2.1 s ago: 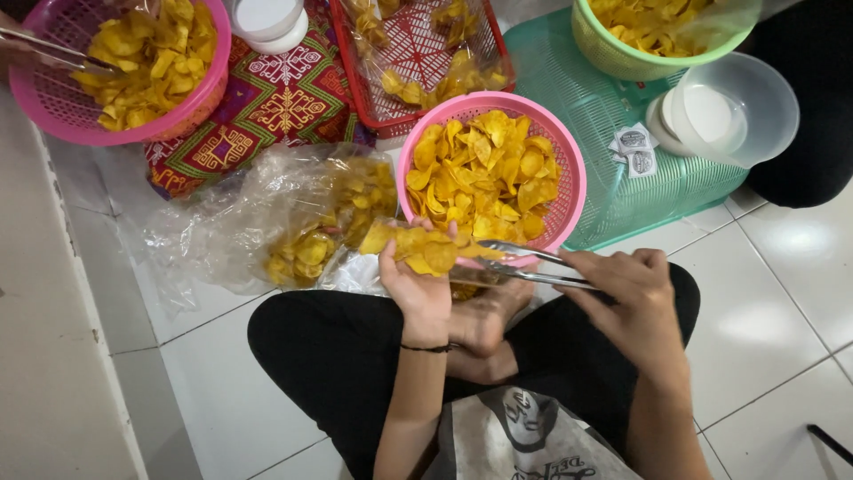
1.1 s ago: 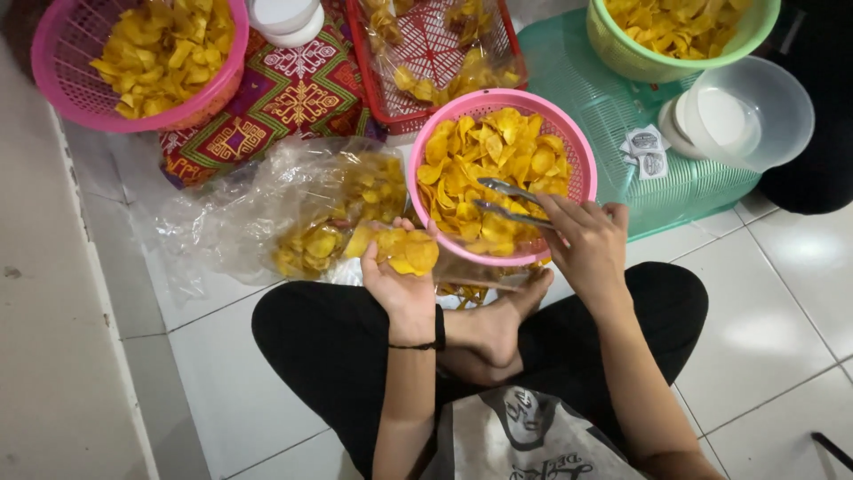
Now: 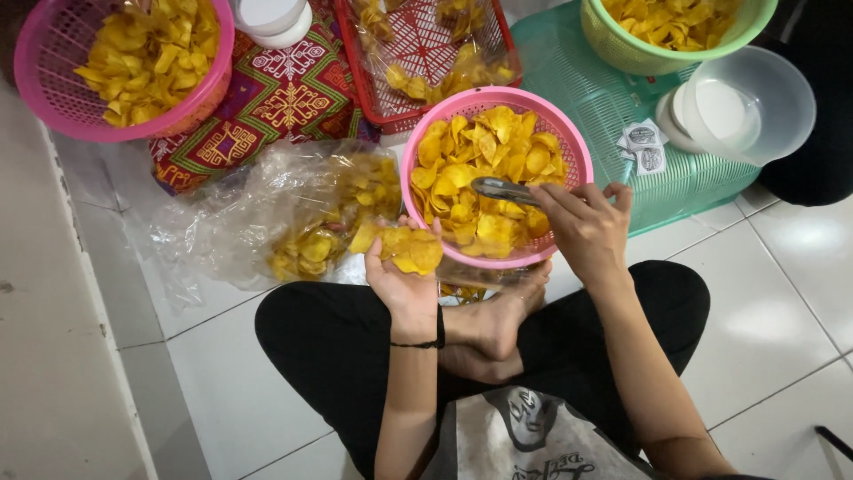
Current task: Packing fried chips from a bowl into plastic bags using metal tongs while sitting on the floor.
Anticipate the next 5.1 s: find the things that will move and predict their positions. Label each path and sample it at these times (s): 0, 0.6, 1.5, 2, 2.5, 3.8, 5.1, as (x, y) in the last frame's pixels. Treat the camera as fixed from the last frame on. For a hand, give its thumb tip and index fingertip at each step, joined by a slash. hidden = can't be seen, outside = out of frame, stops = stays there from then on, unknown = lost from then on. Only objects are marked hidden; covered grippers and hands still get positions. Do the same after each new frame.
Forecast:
metal tongs: (522, 195) (583, 206) (592, 265) (539, 253) (555, 252) (497, 241) (507, 234)
clear plastic bag filled with chips: (409, 249) (413, 246) (420, 242) (422, 243) (427, 239) (413, 219) (427, 216)
left hand: (376, 238)/(383, 223) (379, 238)/(393, 219) (383, 236)/(393, 215) (383, 234)/(393, 213) (388, 234)/(398, 213) (384, 209)/(395, 193) (387, 206)/(402, 187)
right hand: (550, 191)/(536, 189) (599, 225)/(604, 202) (614, 294)/(620, 262) (566, 260)/(561, 248) (597, 262)/(583, 245) (523, 247)/(521, 235) (542, 236)/(526, 229)

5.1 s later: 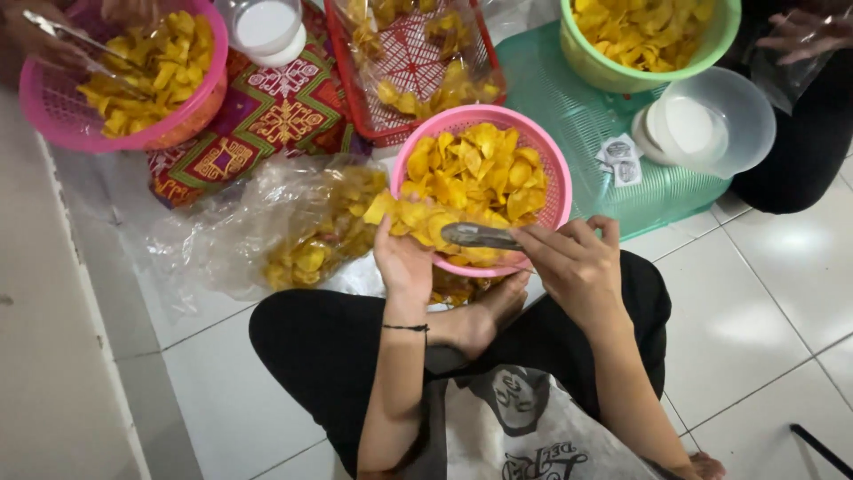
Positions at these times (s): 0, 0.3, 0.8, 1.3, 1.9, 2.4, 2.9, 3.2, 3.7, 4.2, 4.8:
metal tongs: (496, 239) (568, 227) (556, 179) (540, 187) (564, 190) (602, 241) (532, 238) (513, 234) (582, 219) (555, 207) (529, 207)
clear plastic bag filled with chips: (422, 223) (415, 222) (406, 236) (403, 238) (398, 237) (399, 227) (427, 229) (436, 223) (433, 226) (425, 225) (400, 231)
left hand: (384, 213)/(398, 195) (376, 218)/(390, 206) (363, 230)/(370, 212) (361, 230)/(369, 215) (360, 233)/(365, 216) (356, 229)/(347, 209) (385, 219)/(393, 198) (398, 211)/(405, 189) (381, 222)/(388, 207) (371, 222)/(385, 203) (357, 226)/(366, 207)
right hand: (529, 240)/(513, 234) (605, 259)/(597, 221) (576, 182)/(566, 172) (558, 205)/(547, 182) (573, 209)/(577, 187) (627, 273)/(636, 239) (560, 249)/(553, 231) (543, 241)/(533, 230) (613, 247)/(615, 213) (567, 226)/(565, 201) (551, 215)/(542, 206)

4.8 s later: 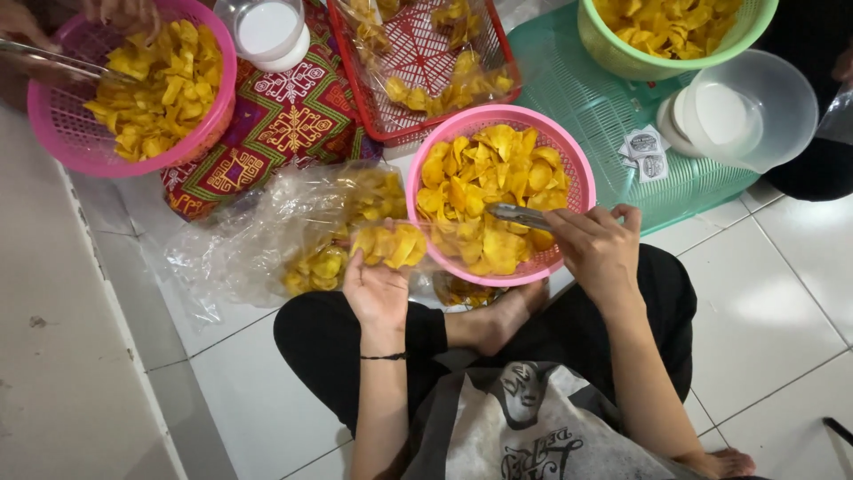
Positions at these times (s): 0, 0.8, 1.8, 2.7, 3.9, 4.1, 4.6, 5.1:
metal tongs: (533, 219) (534, 222) (548, 217) (520, 262) (510, 259) (572, 244) (544, 221) (559, 236)
clear plastic bag filled with chips: (403, 245) (391, 247) (391, 253) (427, 250) (419, 244) (409, 246) (398, 258) (438, 267)
left hand: (358, 244)/(367, 223) (347, 252)/(351, 233) (349, 257)/(353, 238) (384, 238)/(399, 222) (386, 244)/(393, 226) (371, 254)/(385, 233) (358, 259)/(368, 235) (403, 276)/(401, 253)
right hand: (556, 226)/(546, 217) (557, 227)/(550, 218) (566, 232)/(565, 214) (552, 263)/(548, 255) (553, 267)/(539, 252) (596, 279)/(608, 234) (532, 252)/(559, 207) (474, 306)/(502, 223)

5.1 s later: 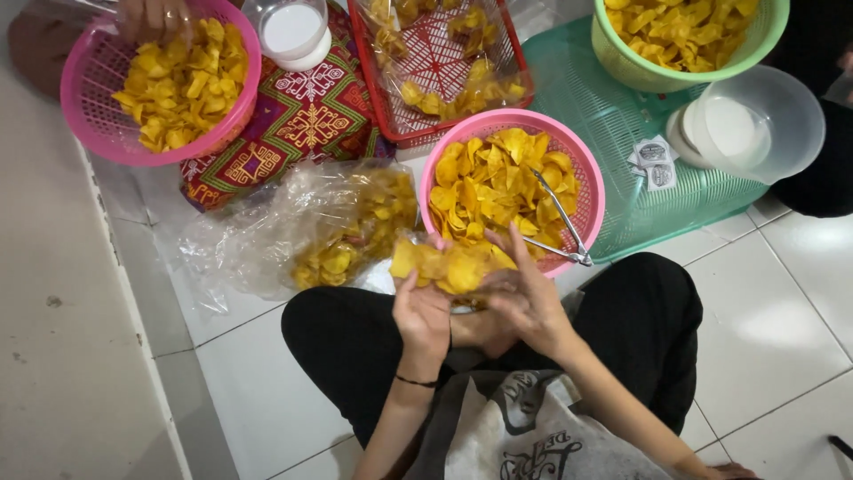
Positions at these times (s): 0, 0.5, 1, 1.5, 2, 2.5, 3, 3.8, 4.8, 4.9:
clear plastic bag filled with chips: (450, 264) (639, 293) (602, 81) (532, 88) (516, 91) stops
empty clear plastic bag: hidden hidden hidden hidden hidden hidden (460, 303) (491, 306) (526, 288) (531, 274)
left hand: (414, 274)/(412, 252) (435, 283)/(421, 267) (443, 292)/(436, 271) (439, 298)/(434, 299) (440, 300)/(440, 302) (417, 293)/(417, 290) (451, 305)/(454, 303) (449, 287)/(442, 287) (400, 275)/(396, 245) (376, 268)/(373, 232)
right hand: (485, 302)/(515, 223) (682, 281)/(658, 268) (652, 103)/(644, 83) (566, 74)/(571, 66) (549, 86)/(556, 78) (609, 120)/(617, 101) (470, 312)/(470, 282) (528, 339)/(518, 343) (573, 296)/(579, 283) (580, 280)/(582, 265)

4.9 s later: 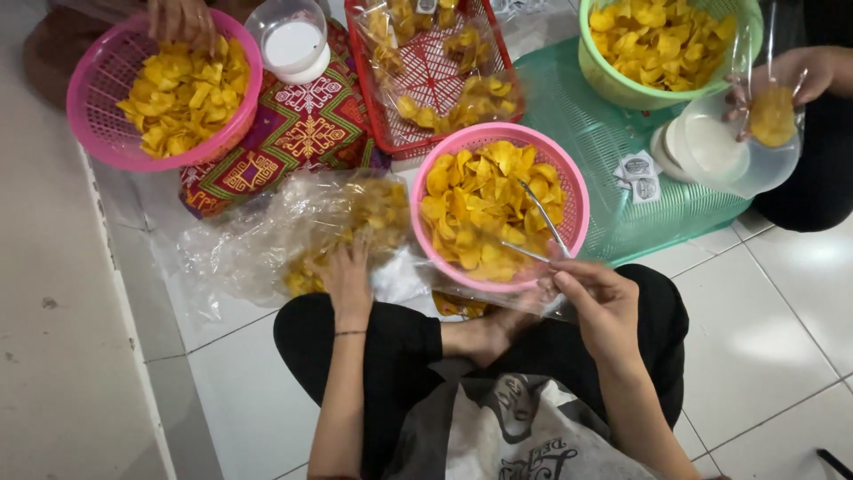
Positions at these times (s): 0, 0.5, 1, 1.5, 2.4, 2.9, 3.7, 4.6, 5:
empty clear plastic bag: (504, 273) (483, 267) (503, 264) (508, 270) (474, 273) (488, 341) (489, 354) (500, 335) (585, 264)
left hand: (361, 272)/(358, 236) (410, 247)/(407, 237) (432, 266)/(435, 249) (444, 282)/(439, 266) (466, 279)/(452, 276) (490, 349)/(481, 339) (487, 373)/(492, 335) (471, 351)/(470, 335) (368, 310)/(367, 300)
right hand: (549, 278)/(551, 264) (551, 277)/(552, 262) (583, 263)/(583, 250) (590, 263)/(589, 250) (474, 318)/(481, 295) (501, 345)/(496, 327) (510, 368)/(510, 355) (524, 340)/(527, 334) (660, 267)/(654, 253)

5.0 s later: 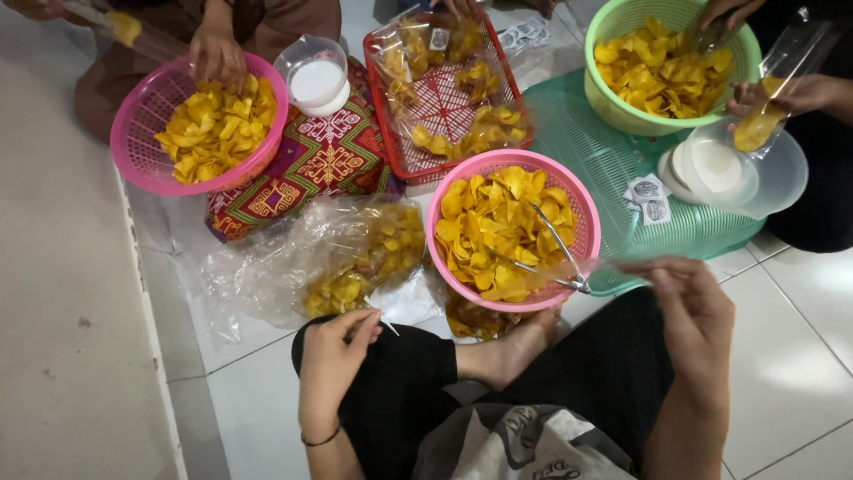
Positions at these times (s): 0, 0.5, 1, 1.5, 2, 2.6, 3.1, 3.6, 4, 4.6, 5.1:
empty clear plastic bag: (586, 276) (492, 334) (449, 311) (461, 324) (435, 298) (446, 309) (426, 281) (445, 275) (458, 285) (431, 283) (456, 290)
left hand: (377, 323)/(375, 313) (397, 267)/(458, 237) (410, 272)/(396, 229) (334, 274)/(349, 247) (404, 278)/(404, 237) (396, 280)/(400, 238) (391, 254)/(402, 234) (390, 229)/(393, 196) (437, 263)/(438, 217) (395, 246)/(399, 214) (436, 267)/(434, 232)
right hand: (659, 278)/(653, 264) (518, 370)/(485, 332) (522, 364)/(469, 326) (533, 366)/(487, 320) (494, 357)/(470, 314) (493, 365)/(464, 328) (502, 354)/(475, 312) (489, 341)/(469, 302) (501, 345)/(470, 303) (502, 352)/(472, 313) (498, 349)/(466, 308)

